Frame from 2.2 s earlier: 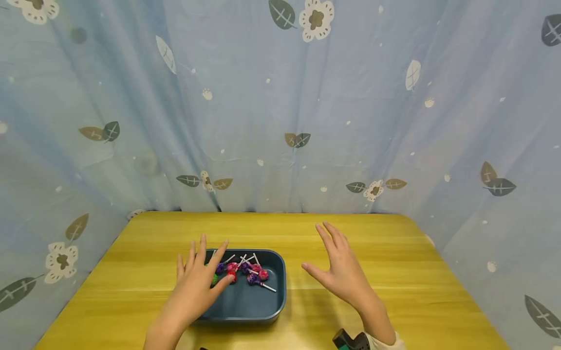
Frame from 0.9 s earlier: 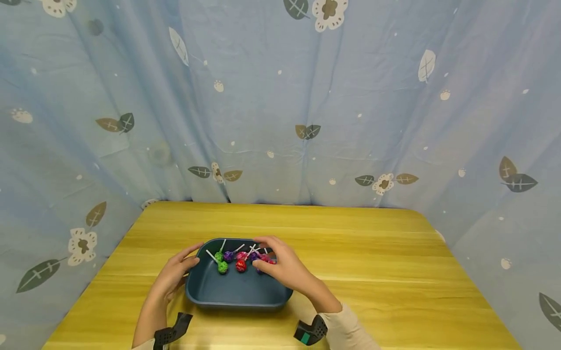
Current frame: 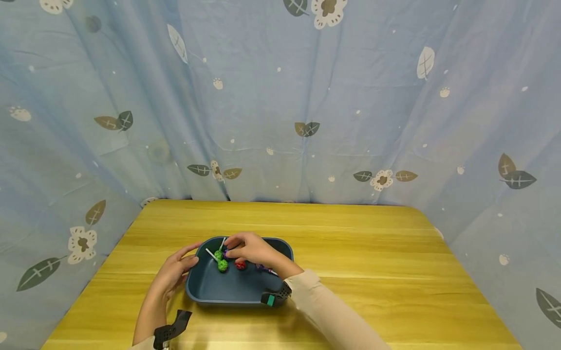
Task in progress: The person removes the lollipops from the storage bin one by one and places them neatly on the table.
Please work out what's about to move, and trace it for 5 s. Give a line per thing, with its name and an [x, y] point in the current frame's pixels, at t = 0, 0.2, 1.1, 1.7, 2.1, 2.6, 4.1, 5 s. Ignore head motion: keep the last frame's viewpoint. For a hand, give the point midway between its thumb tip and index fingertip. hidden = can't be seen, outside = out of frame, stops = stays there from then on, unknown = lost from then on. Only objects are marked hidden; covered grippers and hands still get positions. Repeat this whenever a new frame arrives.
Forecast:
green lollipop: [223, 264] [223, 264] [219, 268] [218, 269] [218, 269] [227, 267] [263, 250] [305, 237]
right hand: [222, 250] [219, 257] [214, 267] [213, 270] [213, 271] [222, 267] [260, 248] [301, 234]

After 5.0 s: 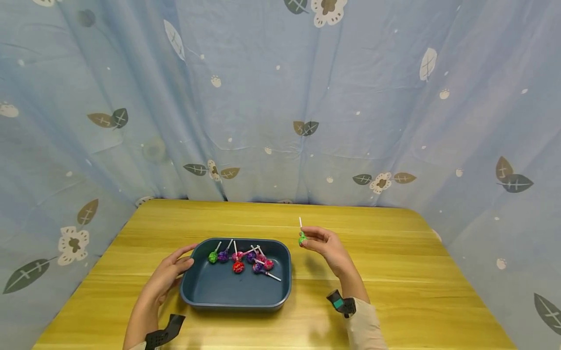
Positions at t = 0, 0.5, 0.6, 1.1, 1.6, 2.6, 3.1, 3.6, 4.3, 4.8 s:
green lollipop: [302, 239] [308, 243] [308, 246] [310, 247] [310, 250] [308, 254] stops
right hand: [299, 236] [306, 241] [306, 242] [307, 245] [307, 248] [304, 252] [304, 251] [306, 249] [303, 239] [284, 240]

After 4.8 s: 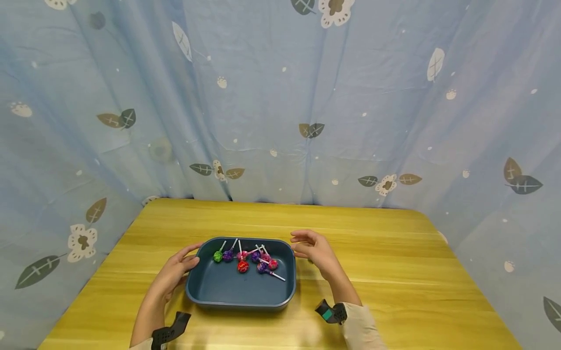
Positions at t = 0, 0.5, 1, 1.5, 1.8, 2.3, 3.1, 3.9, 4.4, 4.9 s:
right hand: [289, 240] [264, 244] [244, 252] [239, 253] [238, 255] [235, 259] [232, 268] [232, 279] [233, 280] [234, 274]

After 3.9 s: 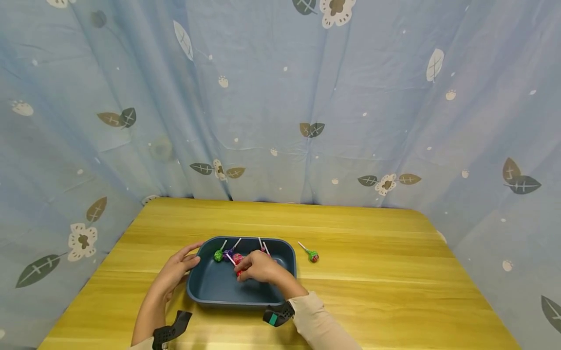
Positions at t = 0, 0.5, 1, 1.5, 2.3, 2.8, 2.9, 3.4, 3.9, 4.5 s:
red lollipop: [239, 274] [240, 276] [239, 274] [242, 268] [227, 276] [227, 276] [227, 276] [227, 276] [225, 278] [228, 271]
right hand: [233, 278] [234, 279] [235, 273] [238, 266] [244, 262] [236, 260] [232, 262] [222, 270] [218, 279] [223, 275]

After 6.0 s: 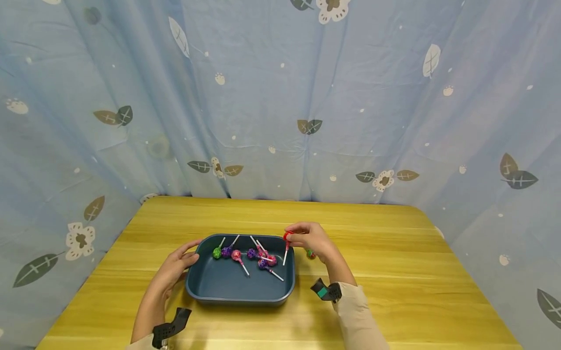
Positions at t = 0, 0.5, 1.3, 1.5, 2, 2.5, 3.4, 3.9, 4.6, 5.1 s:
red lollipop: [288, 237] [309, 238] [325, 242] [326, 243] [322, 248] stops
right hand: [284, 235] [307, 235] [324, 237] [324, 239] [320, 245] [317, 245] [320, 243] [315, 235] [268, 237] [243, 244]

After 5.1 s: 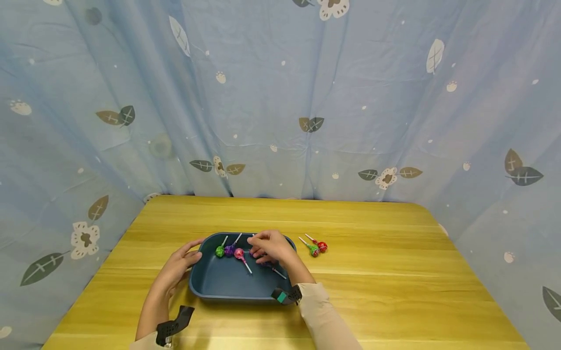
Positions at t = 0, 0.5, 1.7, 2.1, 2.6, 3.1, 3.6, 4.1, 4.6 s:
pink lollipop: [238, 254] [238, 254] [239, 253] [238, 254] [238, 258] [238, 264] [243, 258] [258, 246] [278, 237]
right hand: [245, 242] [239, 245] [235, 257] [235, 256] [233, 259] [236, 267] [237, 259] [252, 247] [273, 238]

